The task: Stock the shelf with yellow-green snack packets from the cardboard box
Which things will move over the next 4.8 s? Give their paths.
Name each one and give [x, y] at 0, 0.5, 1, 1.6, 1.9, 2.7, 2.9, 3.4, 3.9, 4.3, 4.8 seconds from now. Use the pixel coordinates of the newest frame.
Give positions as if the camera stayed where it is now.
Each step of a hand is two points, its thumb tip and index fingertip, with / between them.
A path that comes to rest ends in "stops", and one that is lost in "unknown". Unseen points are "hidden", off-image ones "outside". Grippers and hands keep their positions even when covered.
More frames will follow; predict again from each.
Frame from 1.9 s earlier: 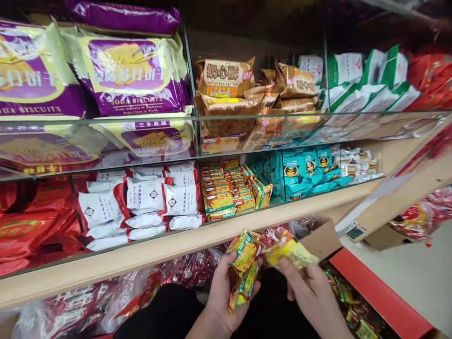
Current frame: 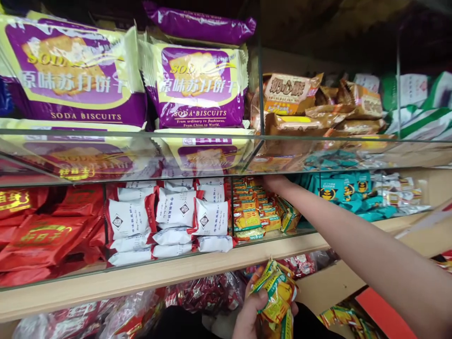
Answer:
bunch of yellow-green snack packets: [275, 298] [280, 297] [277, 299] [283, 322] [276, 317] [275, 306] [268, 298] [273, 299] [279, 299] stops
yellow-green snack packet: hidden hidden hidden [308, 278] [312, 275] [297, 260] [303, 251] [285, 208] hidden hidden hidden
left hand: [263, 284]/[262, 263] [266, 287]/[264, 270] [266, 283]/[267, 265] [267, 288]/[290, 277] [262, 283]/[284, 275] [264, 290]/[291, 275] [255, 280]/[282, 270] [255, 280]/[280, 272] [262, 289]/[287, 274] [261, 289]/[281, 277] [261, 281]/[286, 272]

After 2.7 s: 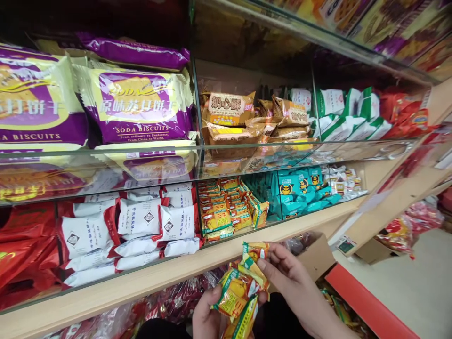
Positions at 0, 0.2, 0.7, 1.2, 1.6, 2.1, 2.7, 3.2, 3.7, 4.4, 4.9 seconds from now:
bunch of yellow-green snack packets: [239, 299] [234, 294] [240, 294] [243, 293] [246, 291] [245, 292] [247, 306] [246, 323] [248, 325] [251, 315] [254, 309]
yellow-green snack packet: [256, 254] [260, 245] [248, 208] hidden hidden hidden hidden hidden hidden hidden hidden
yellow-green snack packet: hidden hidden hidden hidden hidden hidden hidden [264, 278] [256, 282] [257, 203] hidden
left hand: [228, 287]/[255, 269] [221, 279]/[248, 265] [224, 279]/[248, 268] [228, 286]/[252, 269] [229, 287]/[248, 272] [229, 279]/[253, 267] [230, 272]/[246, 263] [249, 283]/[242, 262] [256, 286]/[250, 272] [251, 281]/[248, 269] [260, 317]/[256, 284]
right hand: [260, 258]/[254, 249] [263, 236]/[255, 228] [250, 208]/[246, 196] [232, 189]/[227, 175] [223, 181]/[223, 180] [228, 172]/[229, 164] [256, 285]/[250, 264] [279, 274]/[276, 269] [263, 274]/[263, 262] [260, 209]/[265, 201] [242, 174]/[239, 162]

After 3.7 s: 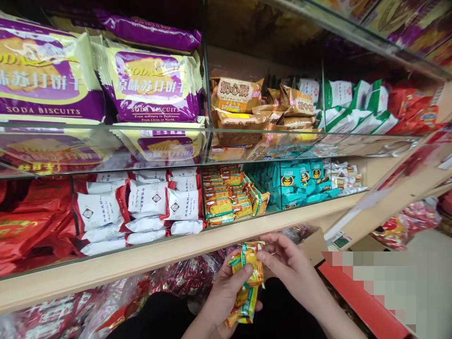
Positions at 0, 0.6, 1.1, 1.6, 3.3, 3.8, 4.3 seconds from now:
bunch of yellow-green snack packets: [244, 298] [247, 290] [250, 284] [241, 277] [258, 308] [259, 306] [244, 297]
yellow-green snack packet: [253, 262] [257, 191] hidden hidden hidden hidden hidden
left hand: [252, 265]/[248, 254] [248, 261]/[246, 252] [255, 289]/[253, 263] [245, 267]/[240, 245] [263, 289]/[260, 279] [261, 292]/[259, 279] [253, 284]/[249, 260]
right hand: [260, 255]/[261, 245] [260, 197]/[265, 190] [245, 165]/[242, 153] [243, 169]/[240, 167] [237, 160]/[237, 150] [237, 163]/[233, 155] [243, 177]/[239, 172]

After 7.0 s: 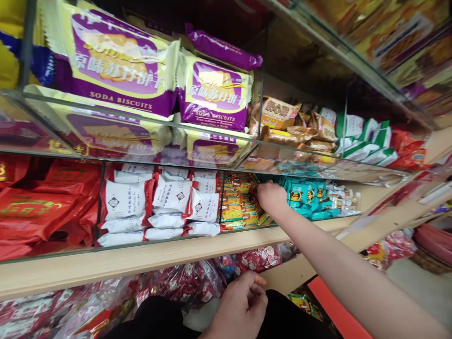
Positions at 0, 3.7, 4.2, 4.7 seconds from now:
bunch of yellow-green snack packets: hidden [263, 303] [273, 322] [271, 311]
yellow-green snack packet: hidden hidden [274, 269] [267, 197]
left hand: [265, 296]/[270, 289] [272, 300]/[264, 270] [276, 329]/[275, 296] [280, 334]/[275, 297]

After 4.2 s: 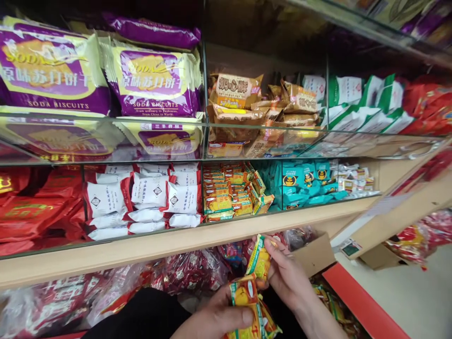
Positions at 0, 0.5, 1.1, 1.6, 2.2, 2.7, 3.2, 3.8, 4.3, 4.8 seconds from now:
bunch of yellow-green snack packets: [251, 309] [251, 298] [250, 295] [252, 291] [253, 287] [239, 287] [237, 280] [245, 281] [243, 280] [238, 273]
yellow-green snack packet: [259, 258] [251, 186] hidden hidden hidden hidden hidden hidden hidden hidden
yellow-green snack packet: hidden hidden hidden hidden hidden [241, 266] [247, 252] hidden hidden hidden
left hand: [249, 316]/[259, 284] [255, 321]/[259, 286] [253, 328]/[264, 286] unknown
right hand: [266, 240]/[263, 236] [254, 192]/[252, 178] unknown

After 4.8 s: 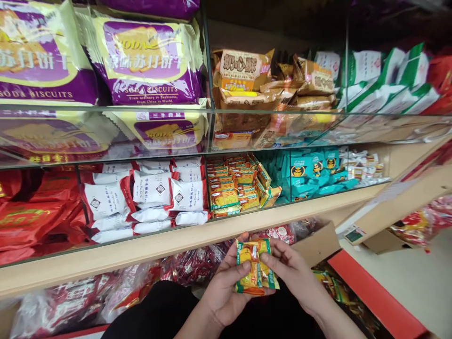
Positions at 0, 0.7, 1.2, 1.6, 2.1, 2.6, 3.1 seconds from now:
yellow-green snack packet: [266, 265] [278, 227] [245, 181] hidden hidden hidden hidden
yellow-green snack packet: hidden [241, 267] [246, 274] [245, 267] [250, 255] [272, 261] [279, 218]
left hand: [251, 264]/[241, 233] [251, 256]/[242, 244] [258, 273]/[249, 254] [248, 267]/[242, 246] [254, 268]/[247, 245] [269, 276]/[262, 248] [264, 270]/[257, 260]
right hand: [264, 255]/[257, 246] [285, 231]/[277, 215] [253, 180]/[246, 180] [252, 179]/[246, 181] [266, 226]/[255, 217] [283, 260]/[276, 240] [277, 221]/[276, 207]

